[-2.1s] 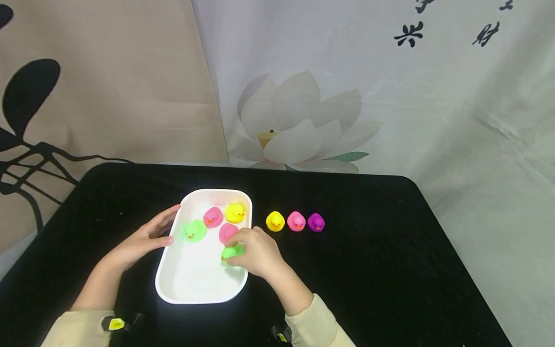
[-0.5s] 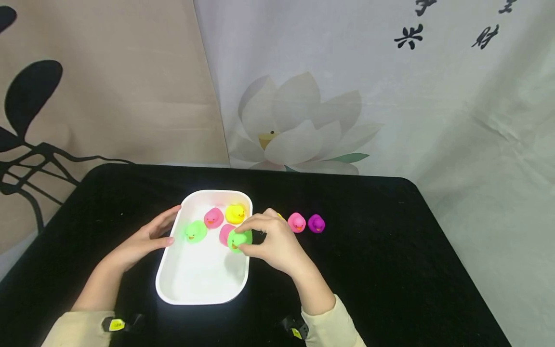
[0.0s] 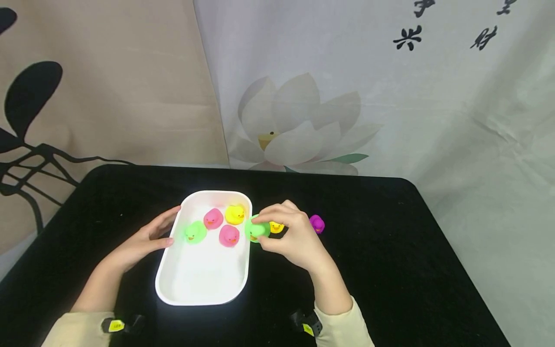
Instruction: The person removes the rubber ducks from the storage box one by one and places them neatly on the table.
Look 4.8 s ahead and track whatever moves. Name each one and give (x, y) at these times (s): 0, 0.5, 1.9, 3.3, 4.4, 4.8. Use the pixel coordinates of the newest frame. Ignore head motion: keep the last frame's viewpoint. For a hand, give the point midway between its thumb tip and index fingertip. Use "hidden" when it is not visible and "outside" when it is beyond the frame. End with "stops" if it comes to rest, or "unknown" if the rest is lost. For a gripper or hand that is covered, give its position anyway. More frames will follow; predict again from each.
green rubber duck: (257, 228) (283, 215) (338, 212) (337, 223) stops
right hand: (251, 230) (280, 218) (336, 214) (334, 222) (331, 224) (334, 218)

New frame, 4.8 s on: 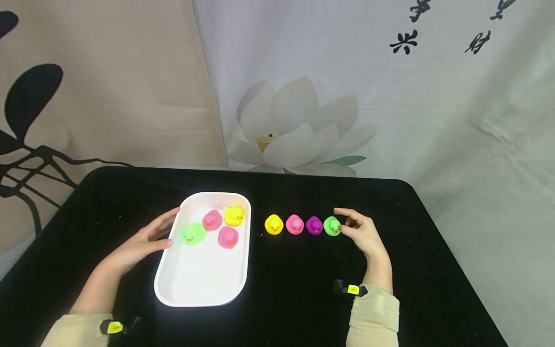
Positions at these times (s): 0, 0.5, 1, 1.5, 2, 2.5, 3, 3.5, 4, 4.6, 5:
right hand: (332, 219) (324, 209) (305, 207) (281, 212) (259, 221) (239, 233) (228, 234) (225, 234) (222, 235) stops

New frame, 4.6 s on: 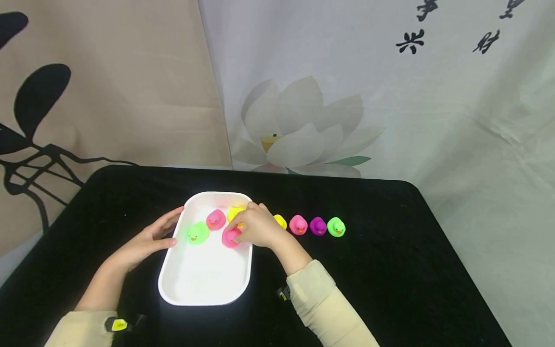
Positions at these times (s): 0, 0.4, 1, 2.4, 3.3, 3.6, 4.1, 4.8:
pink rubber duck: (232, 236) (230, 237) (234, 228) (305, 218) (347, 219) (355, 221) (358, 225) (356, 227)
right hand: (225, 235) (224, 233) (228, 228) (303, 219) (346, 221) (354, 222) (357, 225) (354, 226)

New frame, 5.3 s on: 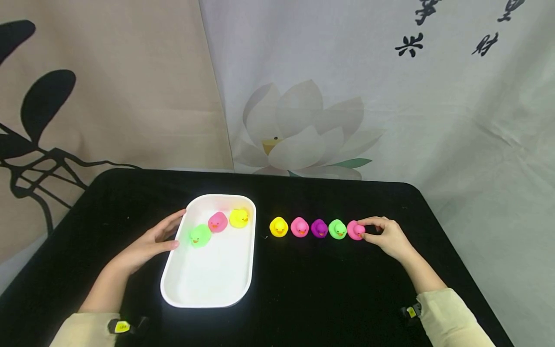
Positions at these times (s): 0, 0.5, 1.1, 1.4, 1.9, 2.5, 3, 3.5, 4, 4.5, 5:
right hand: (354, 230) (354, 228) (339, 220) (318, 224) (280, 229) (240, 235) (218, 236) (205, 234) (196, 233) (191, 235) (189, 235)

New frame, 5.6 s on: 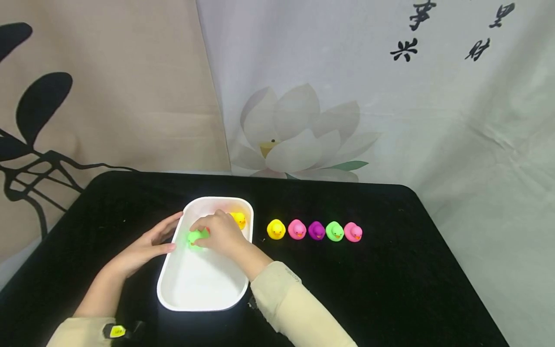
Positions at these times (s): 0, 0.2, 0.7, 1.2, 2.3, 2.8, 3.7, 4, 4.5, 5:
green rubber duck: (198, 239) (198, 239) (201, 233) (208, 233) (262, 232) (291, 233) (337, 229) (352, 228) (365, 227) (373, 228)
right hand: (187, 236) (188, 235) (191, 232) (202, 232) (259, 234) (289, 235) (339, 231) (352, 230) (365, 228) (372, 228)

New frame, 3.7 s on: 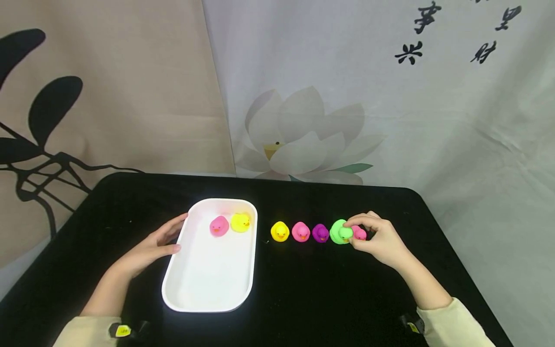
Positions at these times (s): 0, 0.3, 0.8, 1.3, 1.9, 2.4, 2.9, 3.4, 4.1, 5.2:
green rubber duck: (342, 231) (357, 230) (369, 230) (377, 231) (377, 236) stops
right hand: (343, 234) (356, 232) (369, 230) (377, 231) (375, 235) (375, 236) (377, 233) (373, 220) (345, 217) (254, 224)

